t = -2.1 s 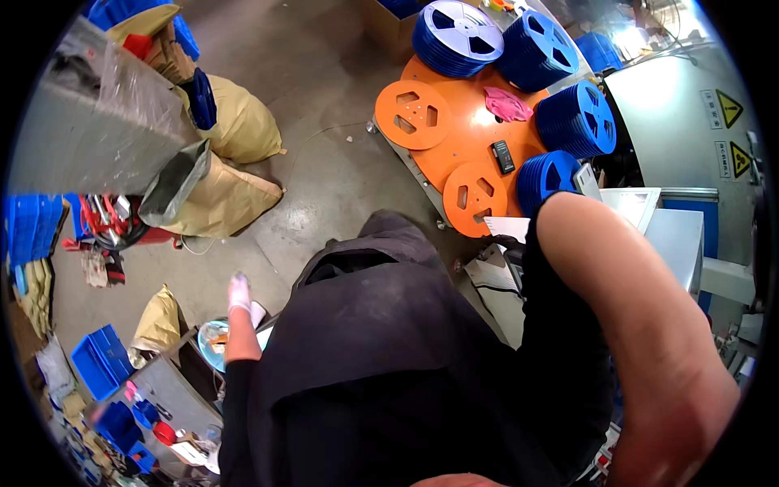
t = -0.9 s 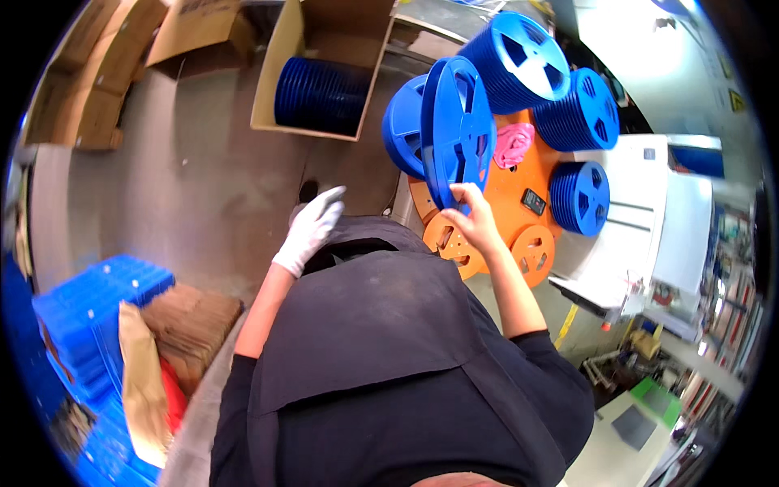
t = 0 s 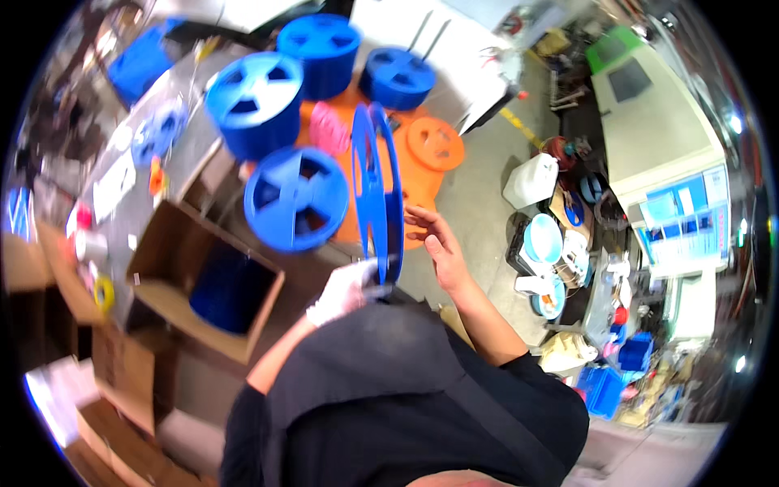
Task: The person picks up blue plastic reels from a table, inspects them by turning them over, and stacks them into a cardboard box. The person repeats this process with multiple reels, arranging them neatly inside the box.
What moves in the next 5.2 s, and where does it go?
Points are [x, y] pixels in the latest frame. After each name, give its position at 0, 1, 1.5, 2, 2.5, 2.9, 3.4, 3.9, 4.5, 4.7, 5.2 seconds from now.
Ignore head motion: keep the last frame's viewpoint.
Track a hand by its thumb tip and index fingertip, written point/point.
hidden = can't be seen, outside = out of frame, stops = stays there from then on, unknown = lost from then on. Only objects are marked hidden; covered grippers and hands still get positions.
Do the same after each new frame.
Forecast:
blue plastic reel: [379, 195] [346, 181] [345, 185] [353, 225] [373, 220] [414, 229] [422, 224] [386, 221] [366, 227] [368, 227] [374, 235]
left hand: [391, 290]/[388, 260] [387, 281]/[406, 246] [379, 298]/[398, 277] [346, 234]/[360, 195] [297, 169]/[322, 155] [312, 195]/[332, 188] [324, 221]/[345, 207] [319, 211]/[331, 185] [291, 203]/[296, 202] [292, 211]/[298, 209] [306, 236]/[323, 239]
right hand: [431, 236]/[413, 209] [392, 254]/[386, 243] [394, 273]/[393, 267] [424, 294]/[427, 290] [488, 298]/[476, 297] [538, 289]/[516, 294] [498, 270]/[490, 272] [458, 259]/[463, 259] [475, 244]/[463, 230] [482, 240]/[464, 222] [466, 220]/[438, 209]

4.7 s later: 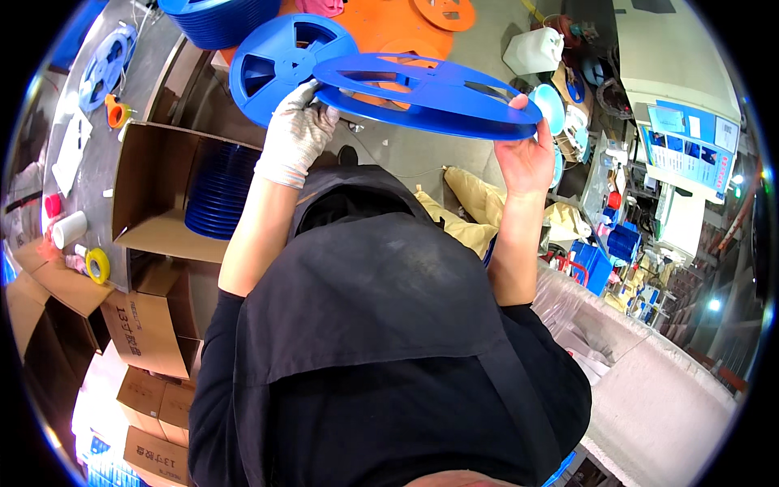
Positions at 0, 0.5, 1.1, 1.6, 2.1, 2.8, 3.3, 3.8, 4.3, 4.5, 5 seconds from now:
blue plastic reel: [427, 94] [431, 104] [469, 89] [461, 78] [448, 70] [454, 84] [433, 65] [387, 56] [386, 56] [390, 84] [367, 81]
left hand: [311, 81]/[317, 78] [325, 108]/[345, 108] [325, 129]/[337, 127] [339, 114]/[349, 109] [440, 190]/[419, 58] [385, 198]/[397, 122] [266, 138]/[269, 110] [308, 157]/[322, 117] [323, 158]/[334, 134] [315, 154]/[317, 135] [289, 162]/[295, 142]
right hand: [545, 119]/[531, 99] [543, 100]/[512, 82] [454, 122]/[451, 94] [409, 159]/[421, 120] [395, 183]/[387, 163] [548, 138]/[520, 114] [523, 122]/[512, 112] [504, 84]/[481, 75] [560, 90]/[496, 53] [559, 77]/[496, 7] [539, 93]/[519, 68]

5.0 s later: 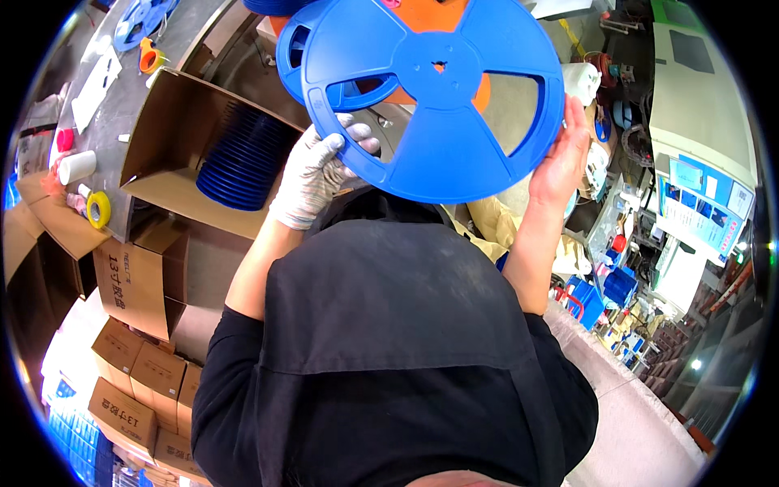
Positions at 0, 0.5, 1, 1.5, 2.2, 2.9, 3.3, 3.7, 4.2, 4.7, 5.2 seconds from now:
blue plastic reel: [436, 75] [409, 69] [316, 202] [314, 139] [259, 163] [250, 166] [233, 170] [240, 222] [242, 226] [243, 232] [181, 159]
blue plastic reel: hidden hidden hidden hidden hidden hidden hidden [261, 114] [270, 109] [268, 109] [264, 140]
left hand: [339, 136]/[348, 118] [317, 141]/[326, 124] [251, 250]/[266, 236] [266, 231]/[281, 223] [202, 232]/[216, 209] [209, 241]/[216, 225] [251, 184]/[242, 180] [254, 217]/[260, 208] [253, 220]/[265, 210] [254, 223]/[265, 215] [191, 152]/[198, 140]
right hand: [589, 126]/[573, 99] [560, 104]/[540, 71] [395, 228]/[382, 197] [369, 112]/[367, 142] [336, 107]/[325, 131] [310, 100]/[299, 124] [233, 161]/[236, 190] [267, 112]/[271, 106] [274, 106]/[278, 104] [274, 111]/[276, 108] [301, 163]/[296, 155]

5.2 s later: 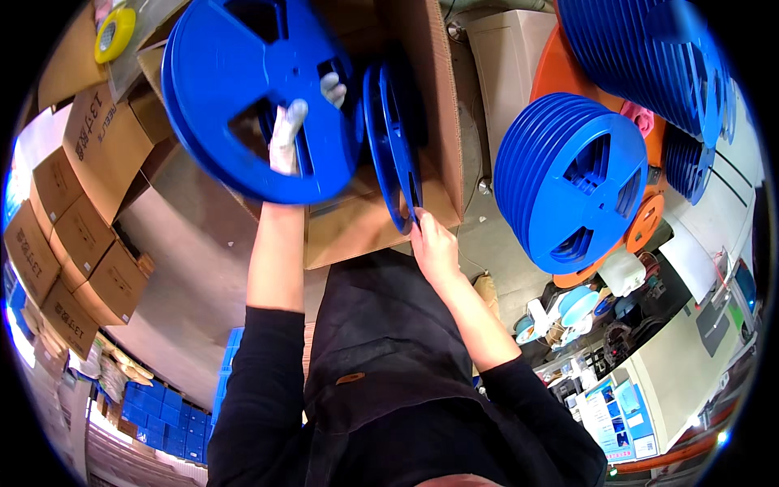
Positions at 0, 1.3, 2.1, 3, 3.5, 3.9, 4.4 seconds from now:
blue plastic reel: [268, 88] [220, 317] [234, 319] [358, 405] [405, 345] [396, 334] [376, 341]
blue plastic reel: [393, 146] [475, 419] [384, 478] outside [461, 348] [469, 338] [448, 344]
left hand: [298, 100]/[316, 73] [257, 336]/[248, 295] [359, 352]/[390, 304] [413, 451]/[443, 374] [415, 415]/[391, 287] [418, 401]/[367, 274] [405, 405]/[373, 290]
right hand: [414, 224]/[417, 211] [548, 428]/[536, 411] [295, 486]/[301, 460] outside outside outside outside

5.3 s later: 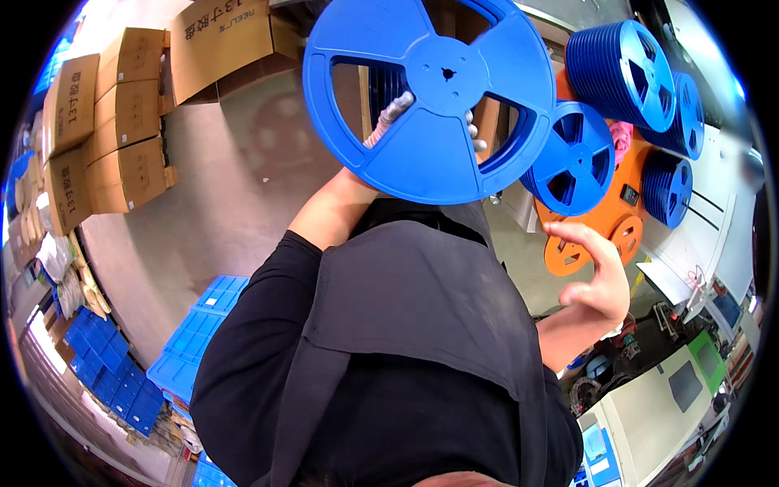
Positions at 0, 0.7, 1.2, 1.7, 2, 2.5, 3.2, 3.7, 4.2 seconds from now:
blue plastic reel: hidden [416, 85] [453, 95] [453, 93] [466, 100] [476, 101] [434, 82] [431, 87] [422, 99]
blue plastic reel: [438, 83] [463, 91] [535, 132] [546, 135] [532, 140] [513, 147] [517, 123] [512, 115] [490, 118]
left hand: [408, 91]/[470, 107] [466, 123]/[462, 83] [452, 126]/[423, 68] [449, 126]/[420, 65] [459, 137]/[440, 76] [465, 137]/[469, 72] [432, 98]/[421, 66] [425, 98]/[410, 76] [425, 101]/[409, 86]
right hand: [560, 309]/[557, 227] [659, 241]/[652, 212] [571, 160]/[550, 147] [546, 160]/[516, 142] [560, 175]/[531, 161] [575, 173]/[561, 154] [580, 174]/[557, 155] [577, 168]/[552, 150] [559, 152]/[525, 140]

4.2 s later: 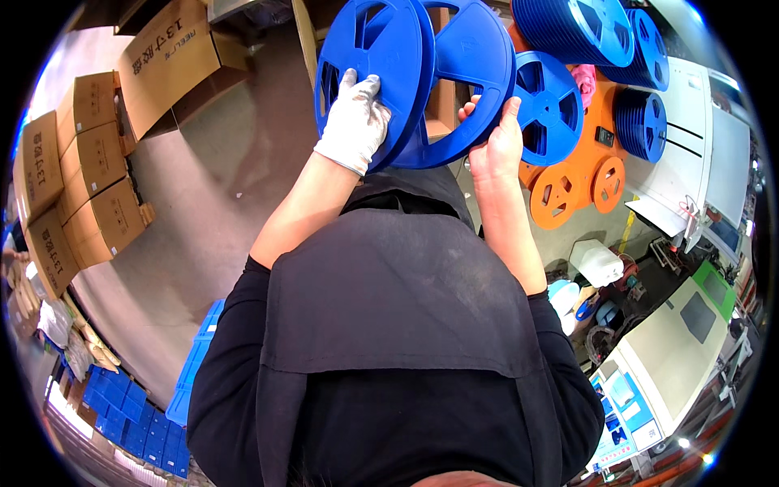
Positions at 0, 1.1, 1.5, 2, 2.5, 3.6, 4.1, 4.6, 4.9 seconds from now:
blue plastic reel: [371, 75] [347, 74] [298, 73] [322, 73] [328, 52] [326, 119] [325, 136] [315, 109] [315, 85]
blue plastic reel: [444, 79] [431, 65] [466, 65] [461, 58] [456, 60] [434, 7] [407, 26] [414, 70] [436, 43]
left hand: [374, 76]/[357, 66] [336, 84]/[351, 74] [267, 93]/[312, 76] [271, 64]/[299, 46] [345, 49]/[319, 28] [324, 87]/[299, 68] [313, 99]/[292, 79] [303, 128]/[283, 109] [305, 108]/[291, 90]
right hand: [521, 99]/[484, 93] [469, 90]/[454, 80] [555, 124]/[537, 111] [548, 109]/[537, 97] [546, 99]/[534, 90] [369, 103]/[380, 84] [348, 108]/[360, 85] [425, 84]/[428, 92] [448, 47]/[450, 54]

